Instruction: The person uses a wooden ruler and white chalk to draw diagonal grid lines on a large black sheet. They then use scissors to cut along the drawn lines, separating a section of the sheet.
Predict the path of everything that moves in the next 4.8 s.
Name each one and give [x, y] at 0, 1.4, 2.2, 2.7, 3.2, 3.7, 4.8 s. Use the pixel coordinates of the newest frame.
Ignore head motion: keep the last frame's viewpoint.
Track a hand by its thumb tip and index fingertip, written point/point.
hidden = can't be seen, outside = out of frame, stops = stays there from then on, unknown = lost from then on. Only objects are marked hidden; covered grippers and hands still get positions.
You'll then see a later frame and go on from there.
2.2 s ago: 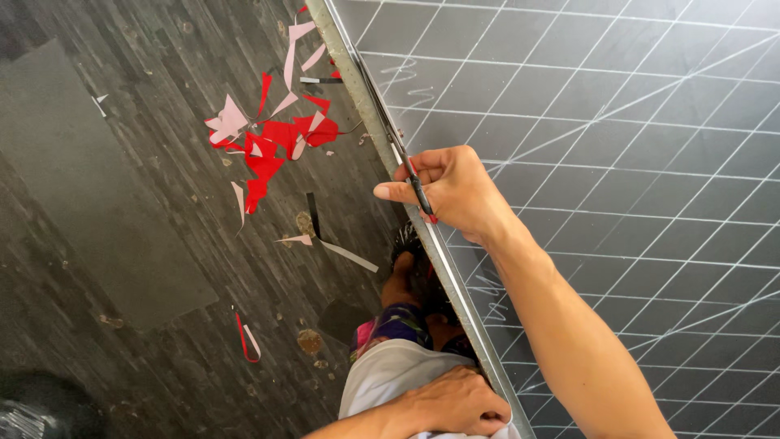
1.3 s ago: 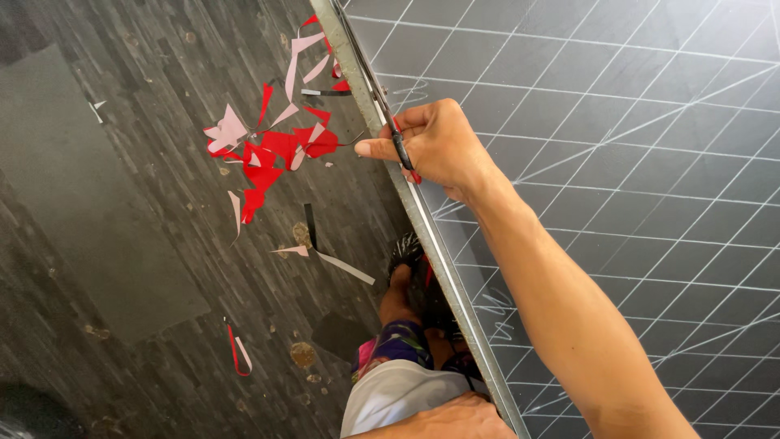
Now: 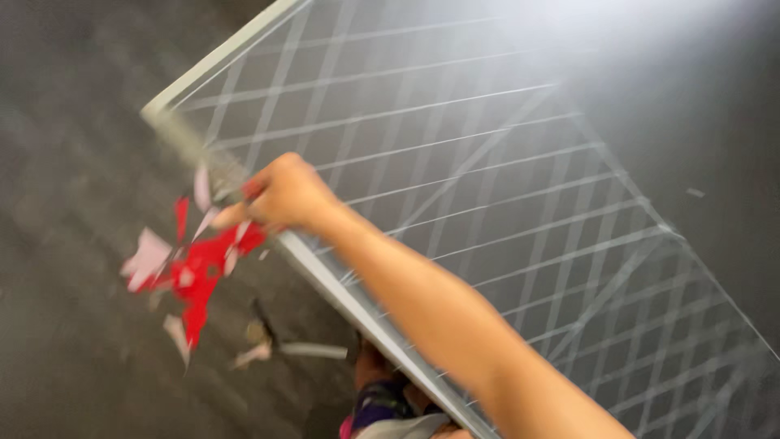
scissors with red and black handles: [234, 185] [385, 388] [321, 344] [277, 342] [262, 325] [263, 319] [249, 328]
thin curled strip of black sheet: [353, 311] [278, 150] [343, 53] stops
thin edge strip of black sheet: hidden [372, 31] [372, 31] [408, 154] [416, 152] [421, 159] [413, 170]
left hand: [211, 210]/[210, 213] [271, 148]/[258, 135] [309, 246]/[311, 216] [316, 247]/[318, 235] [305, 254]/[301, 252] [300, 257]/[293, 253] [290, 265]/[283, 260]
right hand: [224, 223]/[257, 213] [344, 424]/[351, 407] [272, 388]/[286, 370] [225, 390]/[239, 373] [209, 373]/[228, 349] [198, 362]/[223, 338] [184, 361]/[212, 336]

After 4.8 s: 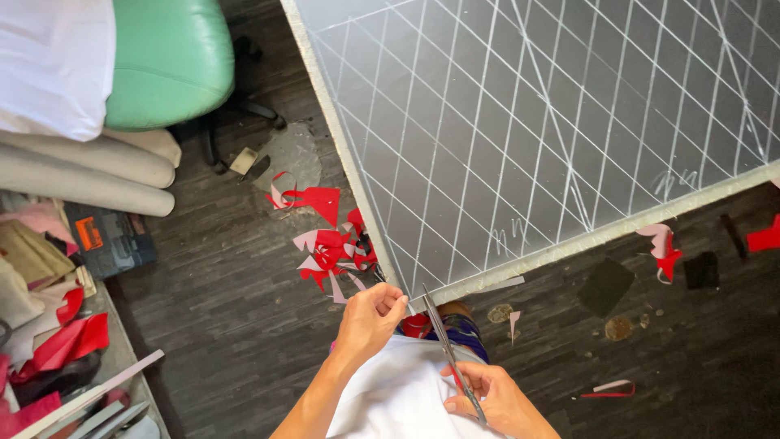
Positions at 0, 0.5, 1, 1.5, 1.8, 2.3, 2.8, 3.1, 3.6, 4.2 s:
scissors with red and black handles: [448, 352] [443, 350] [436, 349] [437, 351] [441, 353] [431, 333] [416, 300] [412, 283] [385, 246] [359, 207]
thin edge strip of black sheet: [361, 177] [366, 171] [372, 197] [373, 201] [374, 200] [373, 197] [376, 198] [377, 198] [363, 196] [354, 189]
left hand: [405, 301]/[400, 304] [409, 302]/[404, 305] [410, 304]/[408, 305] [412, 307]/[409, 308] [412, 308]/[410, 308] [411, 313]/[409, 313] [409, 320]/[408, 319] [408, 326]/[409, 318] [401, 326]/[403, 320] [396, 325]/[398, 320]
right hand: [447, 409]/[443, 382] [444, 412]/[439, 382] [433, 411]/[432, 382] [431, 410]/[433, 384] [433, 408]/[437, 387] [422, 385]/[428, 365] [408, 351]/[414, 334] [402, 331]/[408, 323] [376, 290]/[384, 283] [352, 249]/[360, 245]

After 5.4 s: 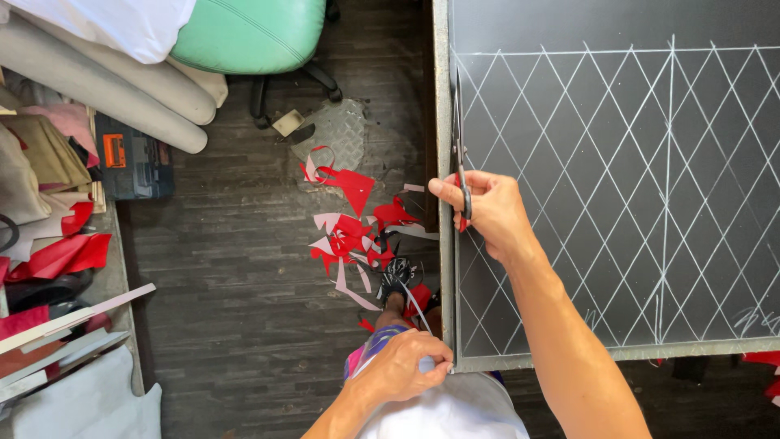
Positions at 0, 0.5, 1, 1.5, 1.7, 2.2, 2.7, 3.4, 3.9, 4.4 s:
scissors with red and black handles: [459, 151] [456, 141] [552, 272] [628, 356] [626, 342] [623, 337] [624, 320] [640, 254] [646, 199] [649, 122]
thin edge strip of black sheet: [453, 219] [451, 221] [426, 208] outside stops
left hand: [446, 370]/[445, 366] [446, 371]/[444, 367] [428, 321]/[422, 322] [641, 269]/[643, 210] [635, 277]/[637, 212] [637, 278]/[638, 208] [636, 281]/[629, 207] [632, 279]/[622, 203] [634, 273]/[620, 197] [634, 270]/[615, 194]
right hand: [434, 186]/[439, 189] [429, 172]/[434, 178] [543, 325]/[542, 311] [621, 411]/[615, 397] [619, 393]/[612, 377] [609, 382]/[607, 367] [611, 367]/[612, 353] [626, 298]/[624, 288] [631, 238]/[627, 232] [631, 161]/[628, 161]

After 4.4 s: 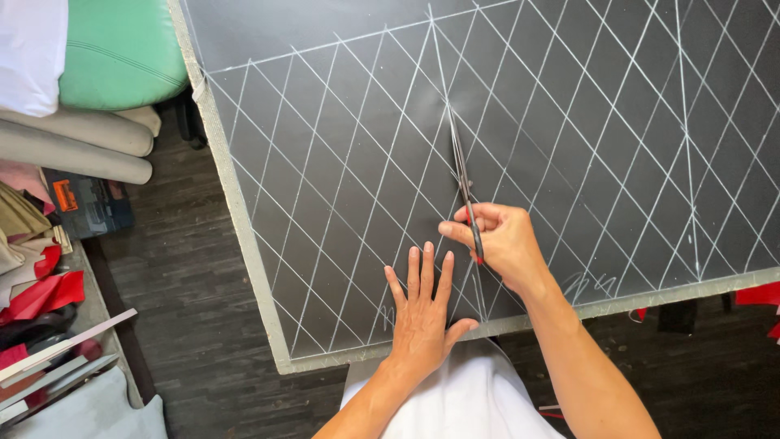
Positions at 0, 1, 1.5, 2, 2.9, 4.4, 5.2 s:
scissors with red and black handles: [464, 184] [443, 95] [450, 111] [585, 319] [598, 329] [597, 250] [587, 164]
left hand: [477, 324]/[445, 255] [476, 314]/[443, 246] [470, 313]/[440, 245] [538, 271]/[510, 213] [587, 278]/[561, 207] [590, 261]/[553, 191] [592, 247]/[547, 182]
right hand: [446, 227]/[455, 220] [424, 134]/[435, 136] [437, 153]/[445, 157] [581, 369]/[582, 356] [586, 380]/[585, 358] [590, 294]/[589, 281] [576, 202]/[577, 199]

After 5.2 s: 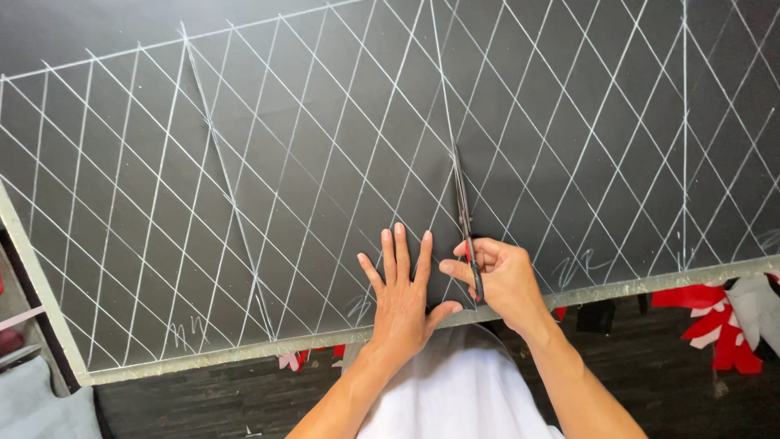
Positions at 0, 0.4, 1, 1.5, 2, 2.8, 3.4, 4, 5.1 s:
scissors with red and black handles: [466, 221] [465, 179] [465, 105] [467, 71] [468, 41] outside outside outside outside
left hand: [461, 307]/[422, 236] [461, 309]/[427, 236] [458, 309]/[427, 237] [453, 306]/[425, 236] [442, 287]/[414, 218] outside outside outside outside
right hand: [444, 264]/[453, 255] [442, 217]/[452, 215] [439, 141]/[449, 146] [439, 107]/[449, 114] [436, 80]/[447, 87] outside/[572, 8] outside outside outside

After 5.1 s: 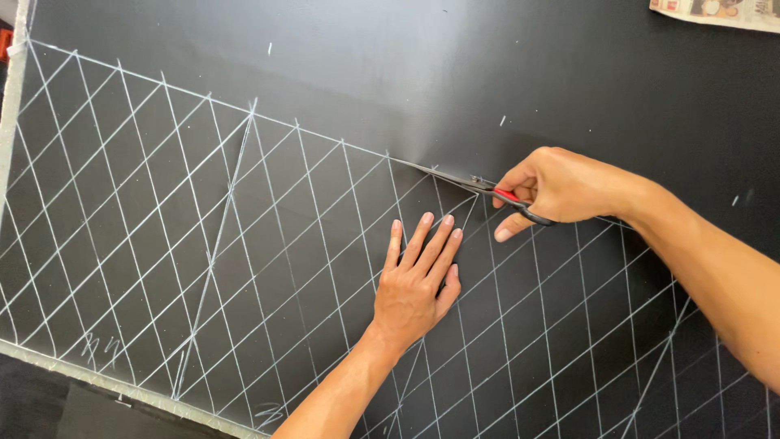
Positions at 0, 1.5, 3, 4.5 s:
scissors with red and black handles: [477, 185] [352, 136] [255, 94] [99, 34]
left hand: [453, 268]/[458, 230] [458, 275]/[460, 233] [242, 192]/[221, 135] [235, 187]/[222, 135]
right hand: [499, 241]/[511, 216] [369, 187]/[387, 164] [266, 147]/[295, 124] [109, 88]/[154, 71]

